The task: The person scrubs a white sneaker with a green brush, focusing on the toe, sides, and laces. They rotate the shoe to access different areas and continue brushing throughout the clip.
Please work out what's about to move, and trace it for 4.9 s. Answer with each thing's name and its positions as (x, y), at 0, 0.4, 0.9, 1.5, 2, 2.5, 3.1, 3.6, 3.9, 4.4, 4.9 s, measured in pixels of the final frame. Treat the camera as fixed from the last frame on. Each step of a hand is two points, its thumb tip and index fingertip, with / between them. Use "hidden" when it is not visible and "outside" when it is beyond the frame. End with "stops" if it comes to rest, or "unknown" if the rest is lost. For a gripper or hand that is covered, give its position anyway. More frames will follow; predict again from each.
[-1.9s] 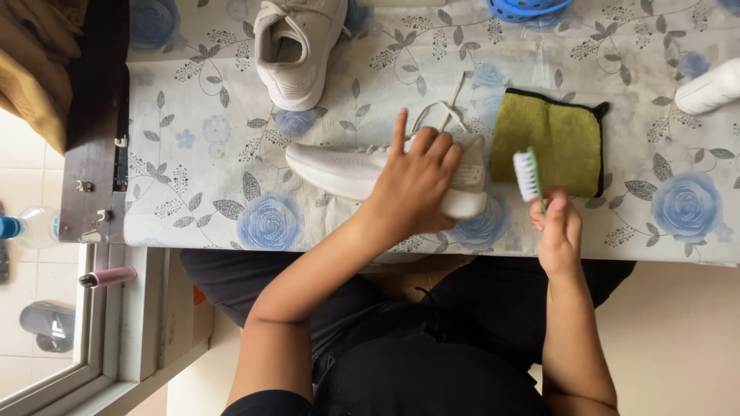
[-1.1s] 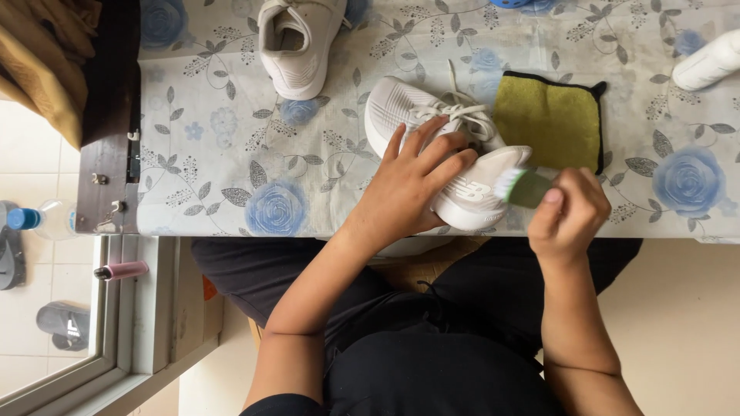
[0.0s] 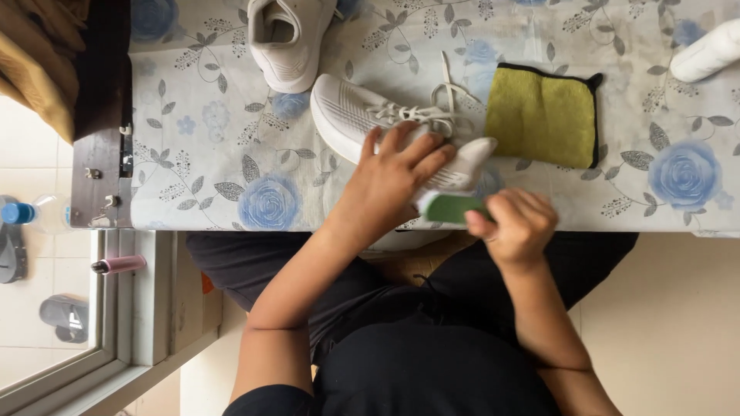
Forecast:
white sneaker: (393, 136) (386, 148) (378, 141) (374, 142) stops
green scrub brush: (458, 209) (483, 199) (428, 222) (426, 219) (467, 175) (465, 171) (477, 154) (446, 179) (448, 181) (436, 186) (438, 192)
left hand: (411, 203)/(448, 149) (398, 212)/(436, 149) (391, 211)/(426, 154) (396, 217)/(421, 163) (387, 216)/(415, 161) (393, 221)/(416, 157) (391, 217)/(413, 154) (396, 209)/(400, 150) (401, 212)/(411, 143) (400, 213)/(409, 150) (401, 216)/(411, 154)
right hand: (464, 219)/(494, 212) (483, 213)/(505, 205) (446, 230)/(469, 213) (442, 219)/(483, 211) (463, 197)/(503, 199) (460, 191)/(492, 184) (472, 177)/(508, 181) (450, 197)/(478, 176) (449, 208)/(474, 177) (449, 205)/(468, 169) (458, 211)/(468, 173)

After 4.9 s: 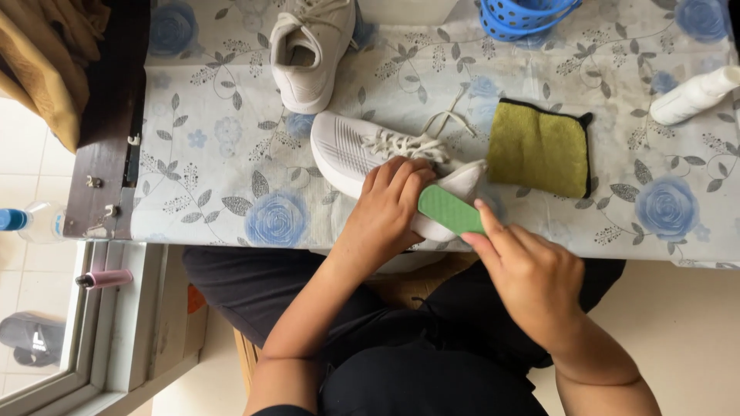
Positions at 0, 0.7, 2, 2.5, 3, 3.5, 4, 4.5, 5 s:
white sneaker: (391, 168) (387, 168) (374, 166) (380, 163) (379, 168) (380, 166) (382, 173) stops
green scrub brush: (454, 214) (469, 183) (439, 206) (473, 186) (455, 226) (430, 240) (465, 204) (465, 207) (483, 189)
left hand: (413, 236)/(430, 177) (415, 228)/(418, 174) (401, 232)/(404, 171) (399, 236)/(415, 171) (398, 242)/(415, 175) (402, 242)/(417, 178) (415, 233)/(430, 186) (410, 237)/(428, 181) (398, 240)/(421, 179)
right hand: (473, 233)/(485, 197) (471, 220)/(490, 185) (451, 230)/(464, 198) (474, 216)/(485, 182) (470, 237)/(483, 209) (451, 241)/(475, 217) (469, 229)/(504, 204) (467, 237)/(493, 213) (475, 224)/(498, 205)

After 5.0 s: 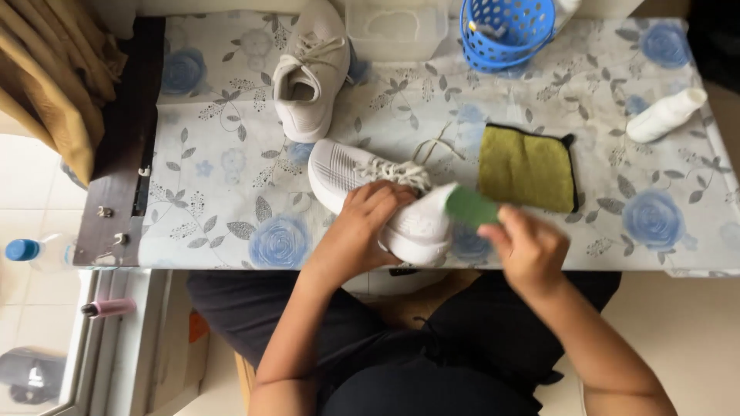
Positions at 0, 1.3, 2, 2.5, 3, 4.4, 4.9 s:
white sneaker: (382, 194) (376, 194) (395, 191) (406, 178) (410, 175) (391, 161) (390, 158)
green scrub brush: (475, 209) (415, 247) (491, 243) (489, 235) (480, 234) (443, 191) (445, 182)
left hand: (397, 259)/(416, 201) (400, 251)/(403, 198) (413, 256)/(445, 199) (463, 265)/(480, 162) (455, 221)/(447, 167) (442, 210)/(416, 159) (442, 206)/(418, 157)
right hand: (469, 242)/(490, 224) (432, 255)/(457, 239) (500, 256)/(518, 246) (495, 252)/(498, 243) (483, 251)/(492, 249) (447, 211)/(465, 213) (446, 203)/(464, 205)

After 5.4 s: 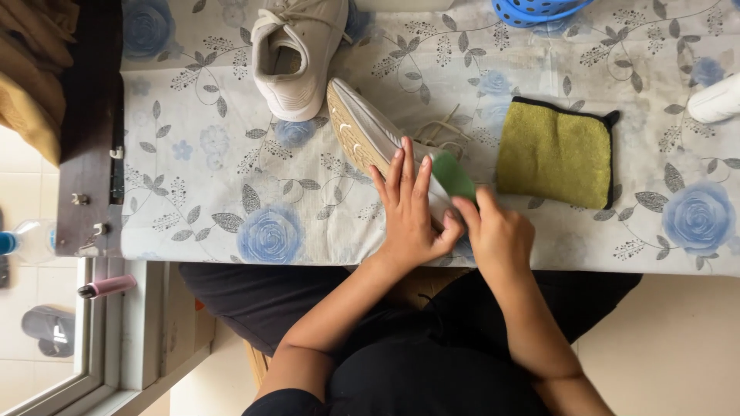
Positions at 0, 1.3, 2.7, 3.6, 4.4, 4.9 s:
white sneaker: (391, 155) (399, 155) (396, 152) (378, 172) (371, 174) (399, 159)
green scrub brush: (457, 181) (453, 186) (469, 204) (509, 201) (468, 214) (469, 224)
left hand: (450, 211)/(430, 155) (446, 210)/(436, 159) (441, 214)/(419, 166) (419, 242)/(378, 196) (422, 266)/(347, 207) (439, 250)/(380, 167)
right hand: (455, 204)/(478, 206) (453, 211)/(475, 210) (465, 224)/(483, 229) (512, 220)/(510, 218) (475, 236)/(474, 226) (474, 250)/(475, 228)

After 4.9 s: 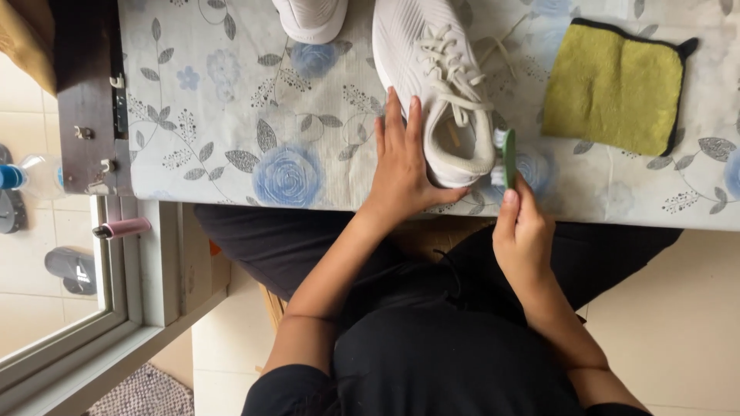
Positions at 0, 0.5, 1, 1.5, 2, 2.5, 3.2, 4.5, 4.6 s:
white sneaker: (434, 87) (437, 85) (439, 88) (439, 88) (441, 75) (439, 69) (438, 74) (461, 137) (465, 133)
green scrub brush: (506, 164) (493, 179) (496, 178) (496, 156) (494, 152) (543, 158) outside (498, 103) (507, 88)
left hand: (470, 193)/(413, 94) (469, 193)/(432, 98) (468, 192)/(436, 106) (469, 195)/(438, 104) (469, 198)/(433, 104) (467, 195)/(411, 100) (467, 189)/(429, 107) (458, 238)/(434, 212) (456, 233)/(435, 209)
right hand: (510, 192)/(512, 169) (490, 202)/(499, 203) (485, 203)/(504, 208) (477, 186)/(503, 186) (471, 185)/(495, 187) (553, 188)/(547, 179) outside (505, 116)/(536, 114) (518, 99)/(549, 100)

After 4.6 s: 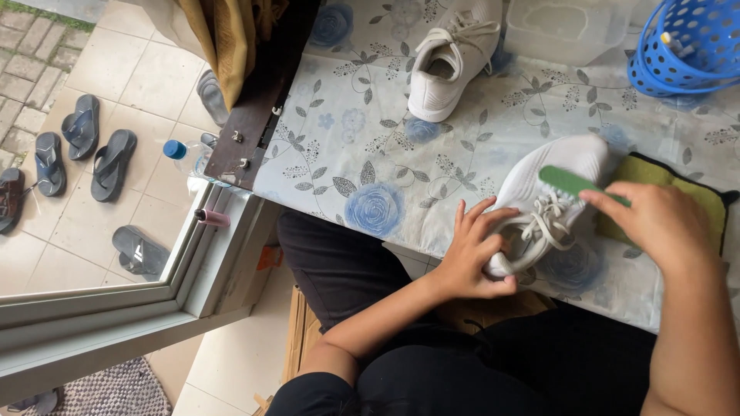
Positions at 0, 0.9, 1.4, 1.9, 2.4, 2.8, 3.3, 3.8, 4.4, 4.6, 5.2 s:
green scrub brush: (573, 185) (552, 193) (543, 184) (547, 188) (545, 184) (564, 147) (581, 151) (577, 144) (560, 166) (565, 174) (585, 177)
left hand: (516, 281)/(502, 257) (524, 272)/(506, 253) (526, 273)/(506, 260) (527, 273)/(509, 260) (526, 272)/(508, 260) (526, 271)/(508, 259) (525, 269)/(506, 257) (526, 272)/(507, 259) (529, 272)/(511, 260) (528, 271)/(510, 261) (540, 277)/(516, 262)
right hand: (583, 193)/(607, 203) (562, 202)/(586, 216) (550, 192)/(581, 213) (557, 192)/(588, 213) (546, 194)/(578, 213) (560, 165)/(591, 191) (574, 171)/(599, 203) (572, 162)/(593, 190) (563, 176)/(585, 214) (567, 182)/(591, 213) (602, 197)/(594, 203)

